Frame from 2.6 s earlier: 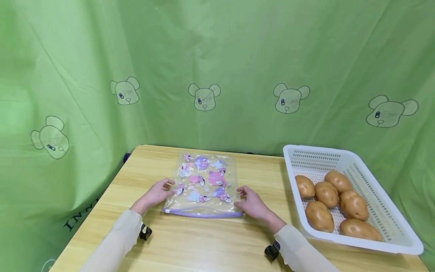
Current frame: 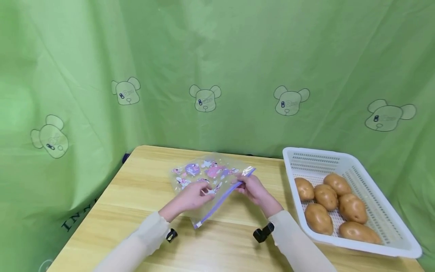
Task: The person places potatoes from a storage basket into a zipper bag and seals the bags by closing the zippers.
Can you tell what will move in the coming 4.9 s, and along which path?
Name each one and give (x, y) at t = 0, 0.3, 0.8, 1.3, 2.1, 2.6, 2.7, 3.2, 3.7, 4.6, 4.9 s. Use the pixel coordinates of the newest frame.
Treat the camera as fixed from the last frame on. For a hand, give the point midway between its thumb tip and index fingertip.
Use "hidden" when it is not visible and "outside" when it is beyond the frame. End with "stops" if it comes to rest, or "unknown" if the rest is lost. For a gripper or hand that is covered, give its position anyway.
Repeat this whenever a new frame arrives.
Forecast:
left hand: (224, 193) (235, 198) (234, 197) (236, 194) (239, 197) (238, 191) (237, 190) (237, 189) (230, 186) (226, 177) (223, 171)

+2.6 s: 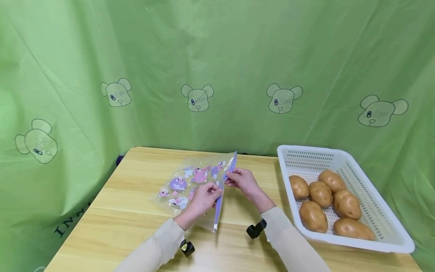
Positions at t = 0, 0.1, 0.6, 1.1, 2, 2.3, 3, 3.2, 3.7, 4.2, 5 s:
clear printed zipper bag with purple zip: (197, 188) (197, 188) (198, 187) (198, 185) (198, 185) (199, 183) (202, 179) (202, 178) (200, 179) (200, 179) (195, 184)
left hand: (232, 191) (232, 190) (231, 189) (224, 186) (220, 177) (217, 171) (208, 166) (205, 164) (201, 165) (204, 167) (211, 165)
right hand: (237, 174) (236, 174) (239, 172) (241, 171) (239, 174) (243, 172) (245, 172) (247, 171) (248, 170) (249, 171) (247, 164)

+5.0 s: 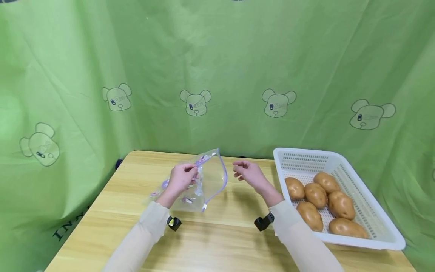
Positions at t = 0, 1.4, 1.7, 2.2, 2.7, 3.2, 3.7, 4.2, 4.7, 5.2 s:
oval brown potato: (294, 189) (294, 189) (294, 189) (294, 189) (294, 189) (294, 189) (298, 182) (300, 173) (289, 170) (268, 169)
right hand: (244, 165) (299, 175) (299, 177) (299, 180) (297, 182) (297, 185) (304, 176) (307, 166) (296, 164) (277, 164)

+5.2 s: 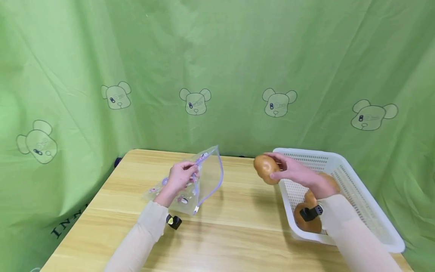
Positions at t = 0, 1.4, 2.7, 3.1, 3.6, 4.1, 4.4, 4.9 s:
clear printed zipper bag with purple zip: (190, 184) (198, 183) (203, 172) (206, 171) (210, 176) (206, 177) stops
oval brown potato: (267, 169) (228, 173) (227, 176) (224, 177) (212, 182) stops
left hand: (209, 165) (217, 165) (222, 155) (222, 154) (221, 155) (216, 156) stops
right hand: (276, 165) (237, 168) (235, 172) (234, 172) (248, 162) (296, 160) (311, 176) (320, 188)

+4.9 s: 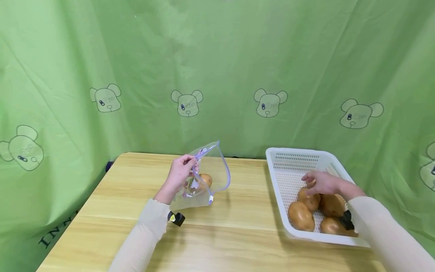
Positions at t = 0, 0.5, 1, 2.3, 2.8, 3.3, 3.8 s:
rounder brown potato: (309, 199) (308, 199) (304, 196) (295, 190) (294, 177) (284, 166) (265, 163)
right hand: (312, 186) (315, 190) (310, 186) (302, 186) (300, 173) (289, 161) (272, 159)

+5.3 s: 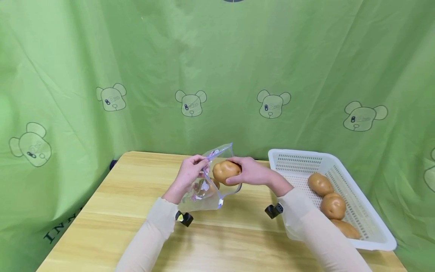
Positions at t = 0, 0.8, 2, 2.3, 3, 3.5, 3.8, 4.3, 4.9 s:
rounder brown potato: (227, 173) (223, 172) (227, 174) (215, 187) hidden hidden hidden hidden hidden
right hand: (235, 171) (232, 168) (235, 170) (237, 170) (261, 168) (282, 189) (292, 196) (304, 202) (304, 207)

